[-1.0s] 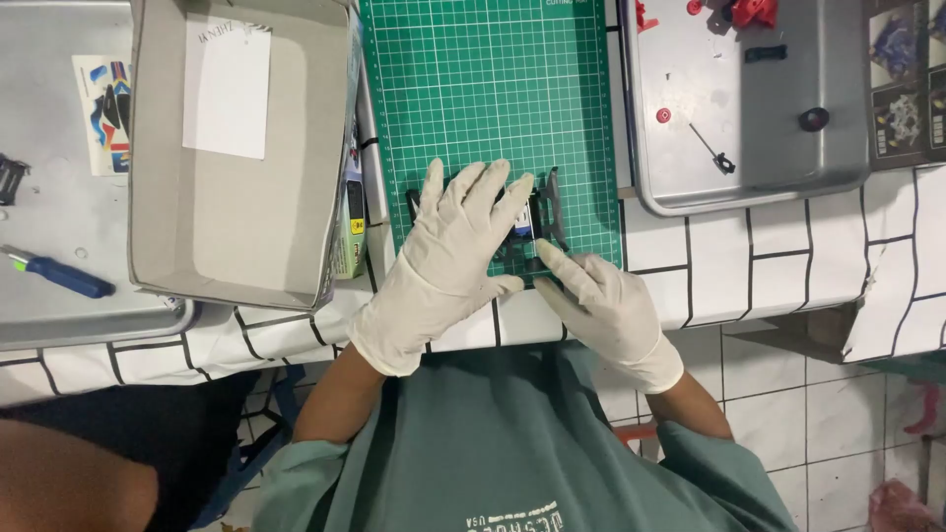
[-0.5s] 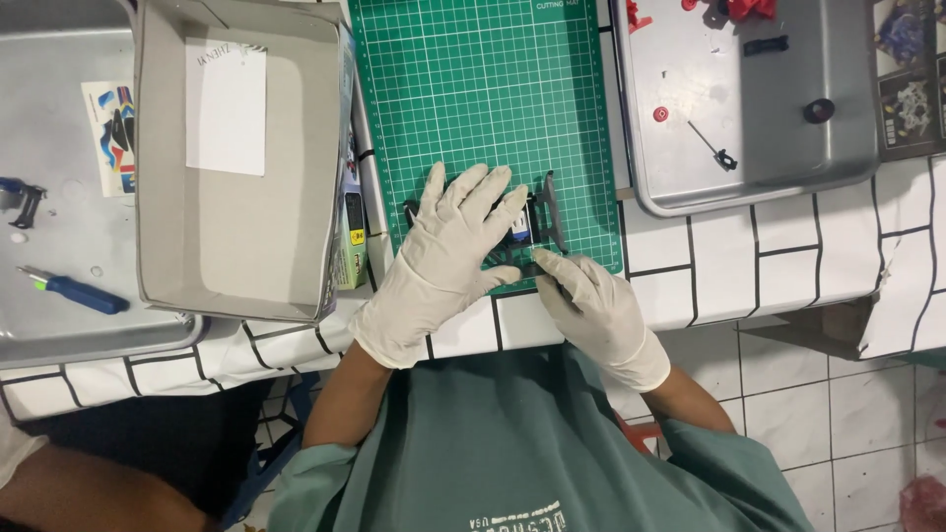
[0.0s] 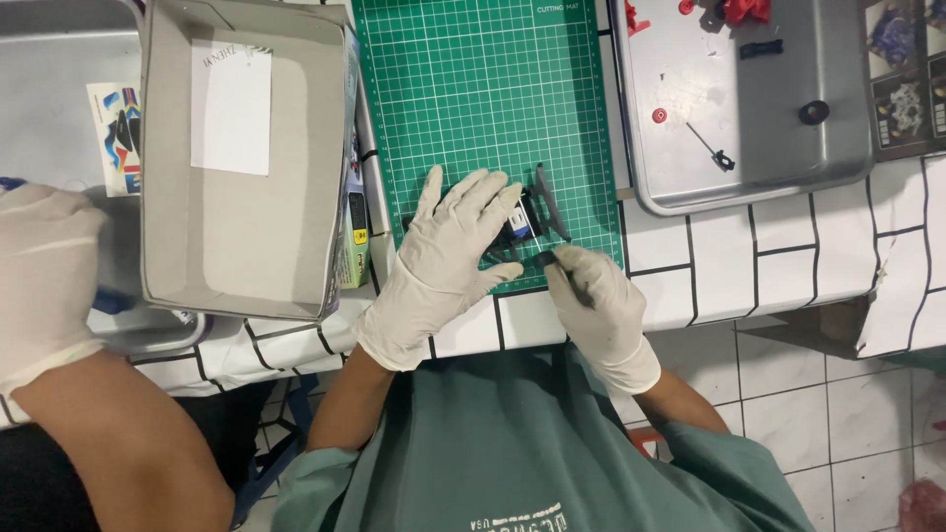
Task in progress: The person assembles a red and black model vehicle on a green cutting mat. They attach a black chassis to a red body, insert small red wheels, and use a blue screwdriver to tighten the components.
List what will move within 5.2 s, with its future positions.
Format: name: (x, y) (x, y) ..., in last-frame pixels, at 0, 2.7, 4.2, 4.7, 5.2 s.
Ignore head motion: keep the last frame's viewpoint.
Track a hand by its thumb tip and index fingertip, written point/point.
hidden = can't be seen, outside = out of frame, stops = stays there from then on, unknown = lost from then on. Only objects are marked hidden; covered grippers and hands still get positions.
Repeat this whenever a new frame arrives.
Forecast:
black model car chassis: (500, 229) (486, 232) (480, 232) (478, 229) (473, 218)
black wheel: (544, 260) (517, 261) stops
black wheel: hidden hidden (518, 194) (515, 196) (504, 180)
left hand: (520, 277)/(520, 187) (510, 251)/(510, 197) (518, 263)/(508, 203) (517, 261)/(505, 205) (494, 260)/(499, 182)
right hand: (556, 263)/(559, 261) outside (519, 200)/(515, 179) (527, 212)/(517, 190) (516, 259)/(496, 162)

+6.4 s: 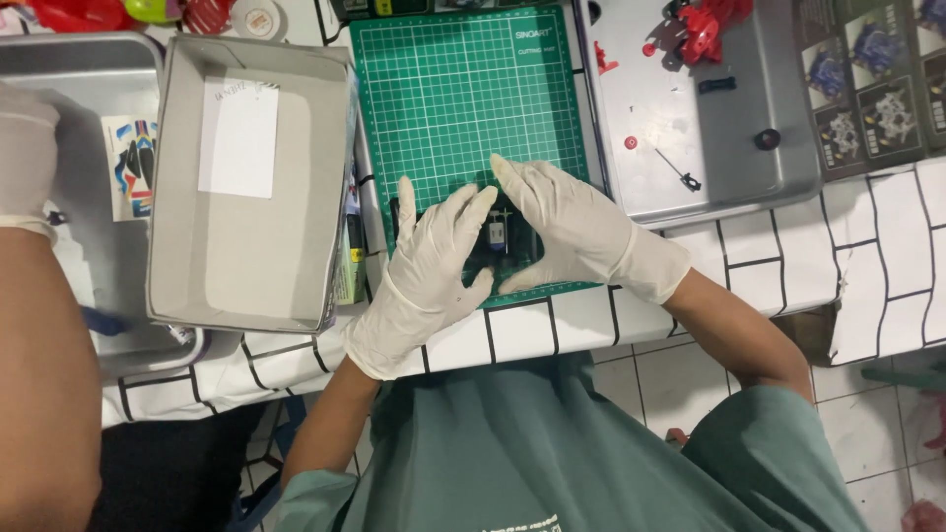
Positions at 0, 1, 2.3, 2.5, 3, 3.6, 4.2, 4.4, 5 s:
black model car chassis: (476, 236) (501, 232) stops
red model car body: (709, 25) (709, 25) (709, 25) (709, 25) (709, 25) (709, 25) (744, 8) (716, 79) (710, 88)
flat black plastic bar: (715, 84) (718, 95) (686, 99) hidden hidden hidden hidden hidden hidden
small oval black plastic cover: hidden hidden (682, 11) (682, 11) (682, 11) (682, 11) (682, 11) (682, 11) outside
left hand: (482, 270)/(491, 191) (480, 261)/(447, 197) stops
right hand: (500, 298)/(490, 163) (721, 110)/(720, 89) (684, 125)/(683, 76) (567, 201)/(547, 167) (509, 252)/(481, 196) (577, 135)/(569, 100) (739, 38)/(737, 39) (674, 125)/(706, 99) (718, 5)/outside

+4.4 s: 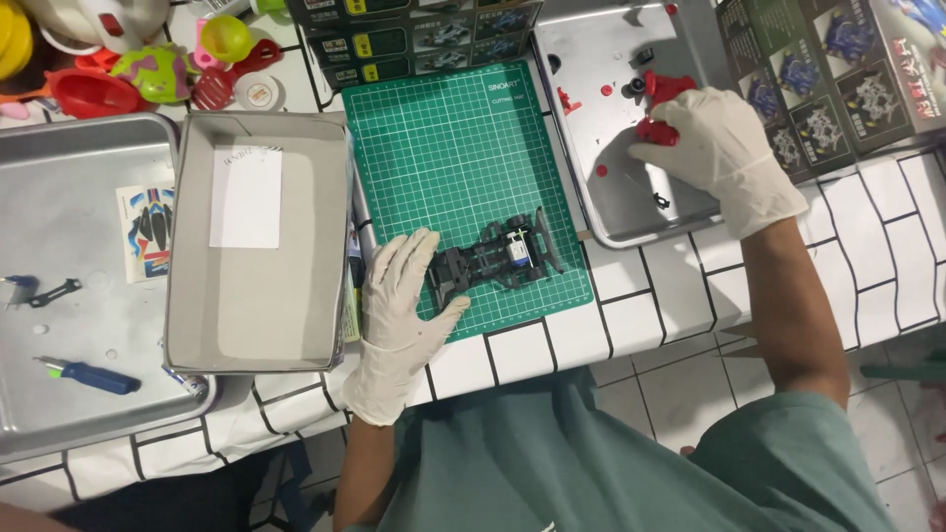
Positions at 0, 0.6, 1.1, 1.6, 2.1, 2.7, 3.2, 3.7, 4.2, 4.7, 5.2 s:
black wheel: (713, 157) (713, 157) (713, 157) (713, 157) (696, 147) (675, 135) (716, 158) (610, 214) (514, 298) (509, 304) (510, 306)
small oval black plastic cover: (643, 58) (666, 41) (678, 48) (693, 56) (692, 115) (633, 168) stops
left hand: (467, 295)/(435, 236) (467, 294)/(434, 234) (465, 292)/(432, 235) (476, 309)/(416, 231) (479, 321)/(426, 255) (481, 321)/(448, 270) (475, 334)/(445, 287) (506, 311)/(464, 256) (516, 311)/(505, 284) (507, 316)/(496, 298) (504, 317)/(495, 297)
right hand: (633, 151)/(658, 126) (657, 47)/(661, 42) (680, 55)/(679, 48) (698, 60)/(691, 42) (668, 127)/(674, 108) (674, 139)/(669, 125) (710, 162)/(705, 150) (613, 219)/(606, 188) (521, 297)/(515, 263) (501, 314)/(517, 291) (496, 317)/(512, 297)

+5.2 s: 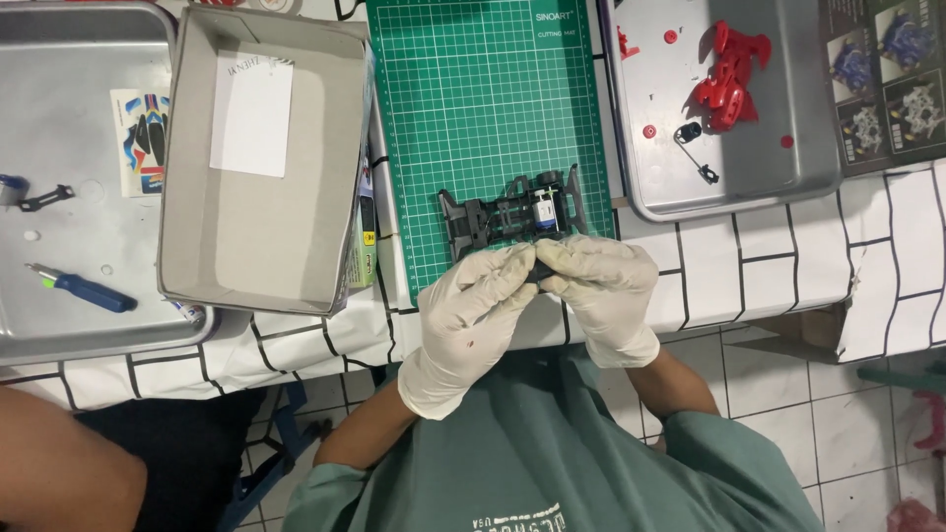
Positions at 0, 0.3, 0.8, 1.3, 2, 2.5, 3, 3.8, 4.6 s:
black wheel: (541, 270) (541, 269) (537, 286) (563, 278) (526, 289) (549, 293) (683, 167) stops
black wheel: hidden hidden hidden hidden hidden hidden hidden (721, 92) (661, 146)
left hand: (534, 282)/(528, 259) (551, 288)/(537, 246) (524, 299)/(539, 248) (519, 297)/(514, 213) (529, 298)/(504, 233) (544, 312)/(519, 231) (523, 313)/(510, 238) (534, 321)/(529, 246) (548, 293)/(545, 245)
right hand: (522, 280)/(541, 260) (531, 279)/(550, 265) (523, 303)/(529, 268) (524, 280)/(536, 265) (529, 297)/(526, 270) (558, 279)/(541, 270) (692, 167)/(675, 133) (717, 107)/(710, 96) (644, 169)/(648, 136)

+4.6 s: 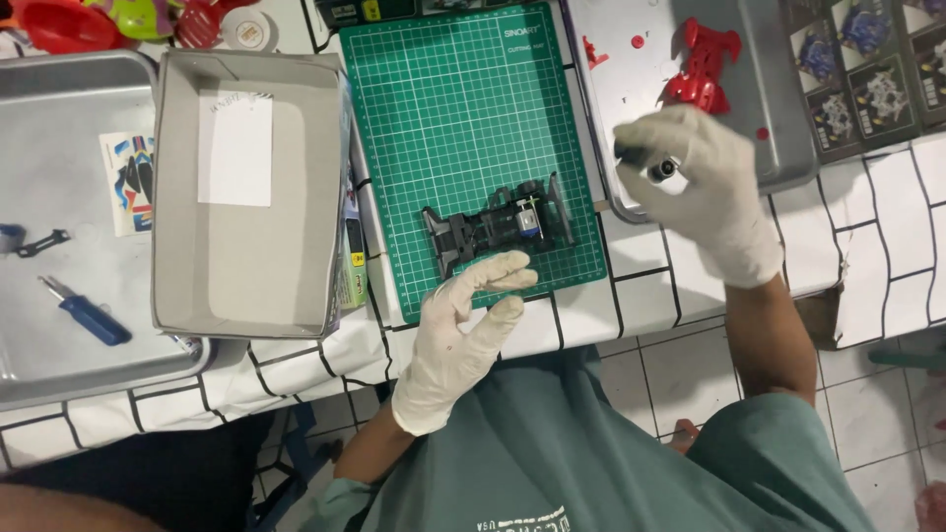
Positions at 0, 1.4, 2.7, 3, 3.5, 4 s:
black wheel: (630, 152) (507, 269) (675, 166) (765, 120) (688, 146) hidden
left hand: (525, 305)/(520, 258) (496, 289)/(498, 284) (434, 316)/(435, 315) (426, 304)/(429, 258) (441, 298)/(445, 290) (509, 228)/(502, 192)
right hand: (616, 175)/(616, 144) (516, 289)/(503, 258) (645, 149)/(656, 153) (753, 105)/(751, 115) (657, 138)/(676, 130) (531, 215)/(518, 206)

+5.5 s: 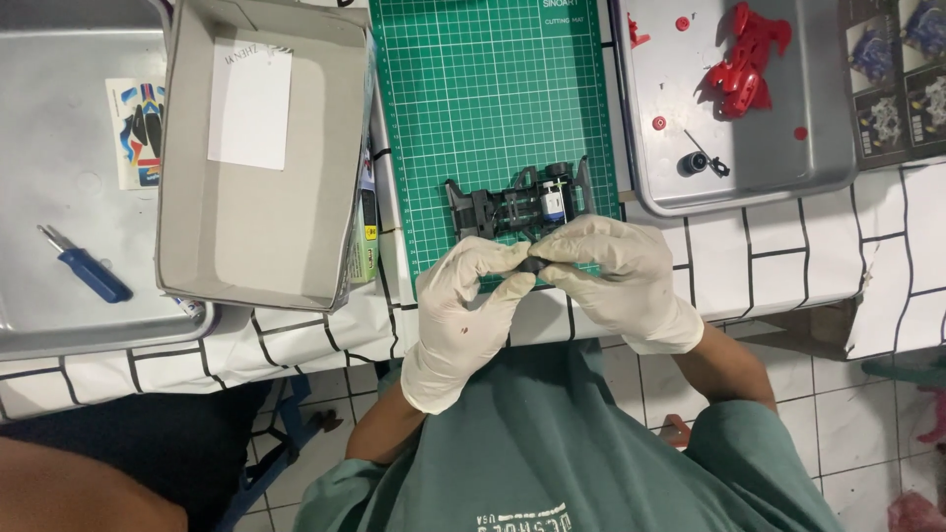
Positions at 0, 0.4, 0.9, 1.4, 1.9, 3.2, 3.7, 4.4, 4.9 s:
black wheel: (531, 265) (479, 247) (468, 240) (471, 234) (503, 254) (495, 263) (508, 288) (514, 230) (577, 133)
thin metal axle: (698, 145) (685, 159) (669, 176) (652, 194) (523, 265) (512, 268) (522, 253) (537, 230) (550, 169)
left hand: (533, 272)/(523, 261) (487, 262)/(473, 235) (477, 258)/(458, 243) (477, 252)/(465, 225) (520, 269)/(504, 240) (511, 266)/(497, 255) (514, 295)/(509, 297) (526, 237)/(491, 200) (501, 236)/(442, 194)
right hand: (535, 266)/(536, 251) (684, 150)/(676, 132) (732, 150)/(725, 179) (630, 196)/(641, 182) (540, 271)/(531, 267) (529, 267)/(516, 280) (535, 283)/(521, 279) (527, 248)/(506, 217) (570, 150)/(586, 119)

